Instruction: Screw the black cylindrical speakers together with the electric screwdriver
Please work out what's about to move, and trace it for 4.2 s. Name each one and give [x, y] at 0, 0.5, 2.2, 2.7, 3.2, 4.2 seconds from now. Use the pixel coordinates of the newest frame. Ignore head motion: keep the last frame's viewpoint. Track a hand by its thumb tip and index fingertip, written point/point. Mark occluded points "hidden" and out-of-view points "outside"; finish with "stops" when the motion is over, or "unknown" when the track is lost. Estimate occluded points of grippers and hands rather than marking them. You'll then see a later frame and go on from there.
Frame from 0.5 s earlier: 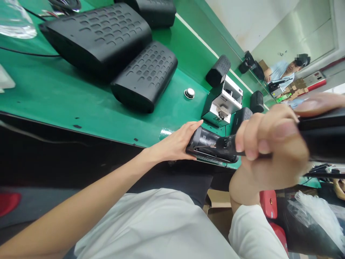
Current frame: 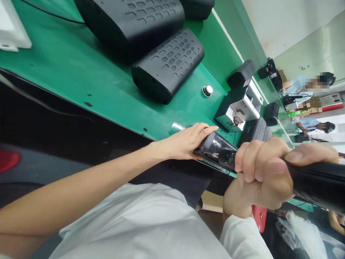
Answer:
black electric screwdriver: [302, 178] hidden hidden hidden hidden [342, 110]
black cylindrical speaker: [221, 153] hidden [221, 154] [214, 153] [208, 153] [216, 154]

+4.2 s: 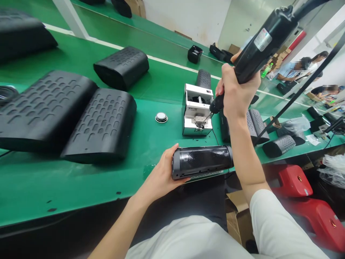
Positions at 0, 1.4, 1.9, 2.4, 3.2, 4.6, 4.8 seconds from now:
black electric screwdriver: [253, 58] hidden [281, 157] [285, 145] [251, 57] [284, 78] [313, 78]

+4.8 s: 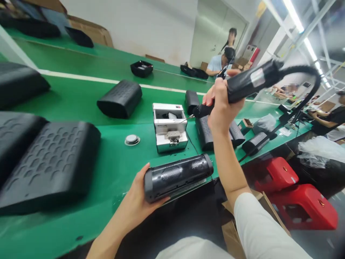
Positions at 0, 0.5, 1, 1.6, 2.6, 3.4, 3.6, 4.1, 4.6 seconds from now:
black electric screwdriver: [245, 85] [204, 79] [195, 77] [205, 76] [259, 139] [256, 147] [247, 146] [289, 156] [233, 162]
black cylindrical speaker: [178, 177] [182, 174] [183, 174] [183, 175] [178, 177] [178, 179] [178, 178] [152, 157] [194, 80]
left hand: [164, 190]/[150, 164] [168, 192]/[153, 163] [167, 193]/[153, 163] [166, 193]/[152, 163] [163, 192]/[147, 165] [160, 192]/[148, 167] [160, 192]/[150, 164] [143, 171]/[125, 147] [194, 85]/[183, 85]
right hand: [220, 73]/[225, 76] [174, 77]/[184, 84] [173, 81]/[181, 82] [177, 74]/[190, 83] [228, 140]/[237, 138] [231, 146]/[237, 150] [226, 146]/[232, 146] [284, 158]/[277, 154] [231, 158]/[229, 157]

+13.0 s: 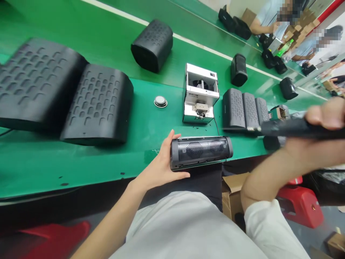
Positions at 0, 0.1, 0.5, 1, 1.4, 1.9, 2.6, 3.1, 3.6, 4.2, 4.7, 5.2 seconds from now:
black electric screwdriver: hidden hidden [275, 40] [247, 31] [247, 36] [222, 51] [166, 83] [146, 86] [272, 62] [257, 42] [254, 57] [231, 78]
left hand: [189, 170]/[173, 129] [188, 168]/[173, 130] [187, 166]/[176, 131] [187, 166]/[176, 131] [189, 167]/[177, 129] [189, 166]/[181, 132] [188, 165]/[182, 135] [187, 165]/[181, 137] [188, 166]/[178, 133] stops

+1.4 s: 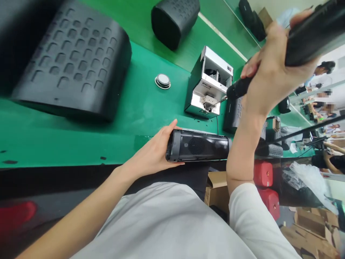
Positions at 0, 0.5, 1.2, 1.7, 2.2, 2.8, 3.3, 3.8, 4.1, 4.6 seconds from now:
black electric screwdriver: [294, 49] [275, 57] [225, 78] [210, 77] [322, 87] [303, 59] [298, 74] [293, 94] [262, 102] [251, 104]
left hand: [184, 163]/[179, 120] [183, 161]/[182, 124] [183, 160]/[183, 128] [181, 160]/[182, 129] [181, 161]/[180, 124] [180, 161]/[178, 124] [180, 160]/[178, 123] [180, 161]/[179, 124] [180, 161]/[181, 127] [180, 161]/[181, 128]

